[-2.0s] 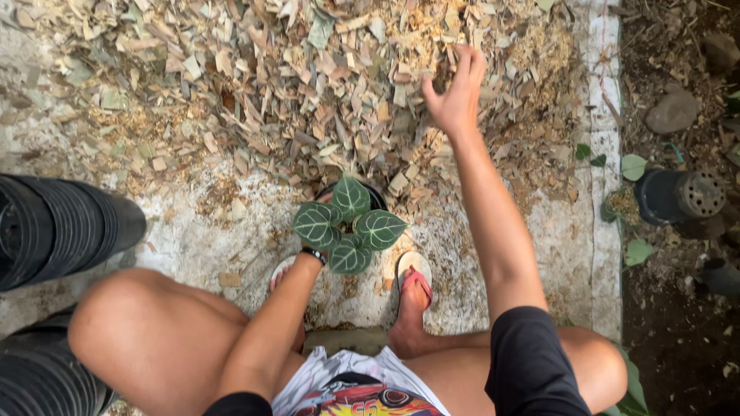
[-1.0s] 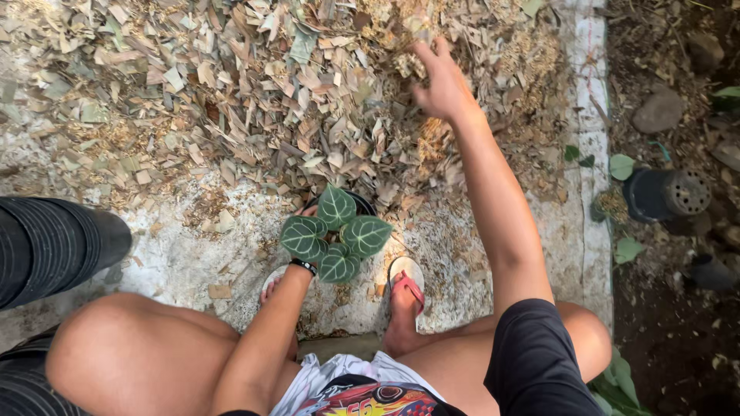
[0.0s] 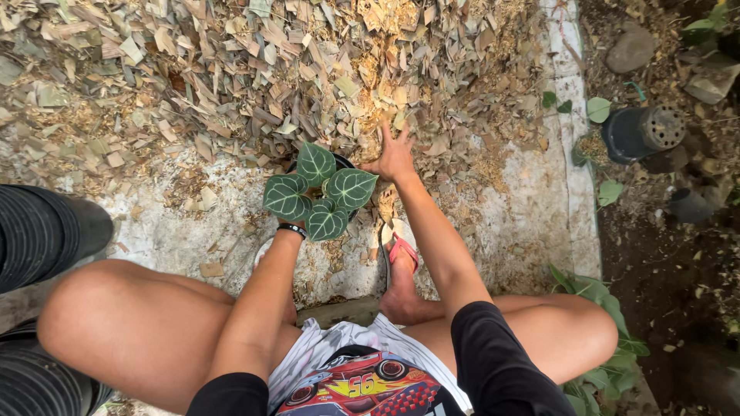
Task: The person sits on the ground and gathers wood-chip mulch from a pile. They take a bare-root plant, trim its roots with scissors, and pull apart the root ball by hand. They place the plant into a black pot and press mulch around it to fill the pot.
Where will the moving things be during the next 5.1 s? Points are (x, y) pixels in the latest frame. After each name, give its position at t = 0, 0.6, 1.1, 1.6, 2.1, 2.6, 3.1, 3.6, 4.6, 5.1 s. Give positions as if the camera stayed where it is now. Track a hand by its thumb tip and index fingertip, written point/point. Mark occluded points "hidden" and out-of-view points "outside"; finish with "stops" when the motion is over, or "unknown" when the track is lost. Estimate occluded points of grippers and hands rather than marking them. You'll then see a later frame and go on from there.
handful of wood-chip mulch: hidden (395, 135) (355, 162) hidden hidden hidden hidden hidden hidden hidden
right hand: (354, 170)/(380, 106) (377, 142)/(381, 125) (343, 194)/(361, 148) (314, 200)/(306, 180) (368, 137)/(386, 142) (369, 178)/(360, 122) (361, 180)/(366, 143) (351, 176)/(344, 142) (343, 184)/(337, 172) (332, 244)/(331, 219)

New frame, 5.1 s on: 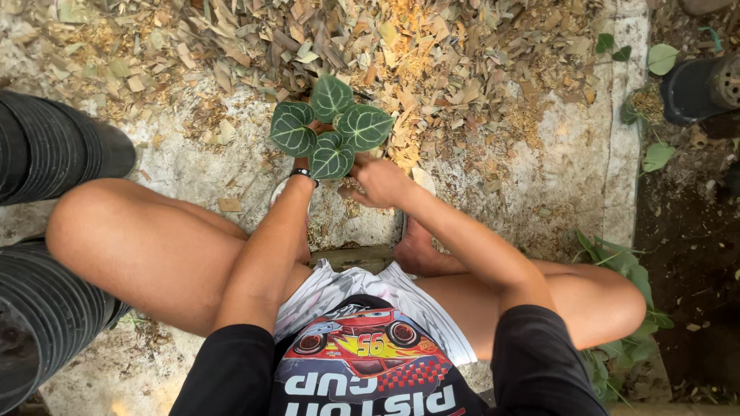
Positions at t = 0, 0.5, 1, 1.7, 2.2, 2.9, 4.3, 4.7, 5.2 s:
plant with white-veined heart-shaped leaves: (328, 127) (328, 125) (331, 127) (335, 125) (340, 120) (358, 124) (323, 139) (317, 133) (317, 132)
handful of wood-chip mulch: hidden hidden hidden hidden hidden hidden (403, 85) (379, 117) hidden
left hand: (351, 135)/(343, 117) (353, 134)/(344, 114) (353, 137)/(344, 117) (351, 139)/(340, 115) (335, 124)/(321, 94) (346, 128)/(339, 115) (298, 115)/(317, 107) (298, 109)/(317, 100) (297, 107)/(316, 100)
right hand: (351, 185)/(351, 161) (343, 137)/(337, 120) (317, 129)/(309, 103) (358, 152)/(370, 120) (372, 131)/(377, 117) (363, 149)/(360, 133) (389, 77)/(394, 84) (371, 139)/(379, 83) (346, 146)/(343, 125)

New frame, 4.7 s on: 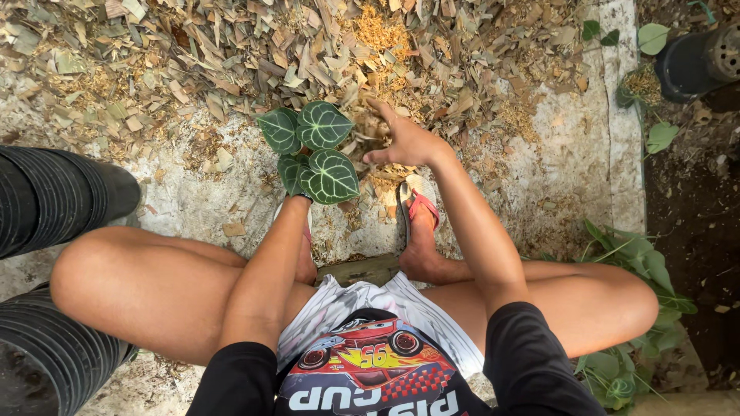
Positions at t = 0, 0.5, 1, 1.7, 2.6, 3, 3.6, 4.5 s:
plant with white-veined heart-shaped leaves: (311, 151) (311, 151) (310, 148) (320, 139) (323, 148) (321, 155) (326, 157) (324, 148)
left hand: (289, 130)/(307, 120) (289, 129)/(307, 119) (289, 128)/(308, 117) (290, 122)/(316, 113) (283, 126)/(301, 111) (293, 134)/(293, 116) (332, 152)/(304, 125) (295, 124)/(295, 108)
right hand: (362, 153)/(365, 98) (340, 162)/(335, 141) (372, 103)/(399, 57) (345, 182)/(345, 171) (417, 32)/outside (367, 87)/(351, 13) (375, 87)/(366, 68) (365, 152)/(357, 135)

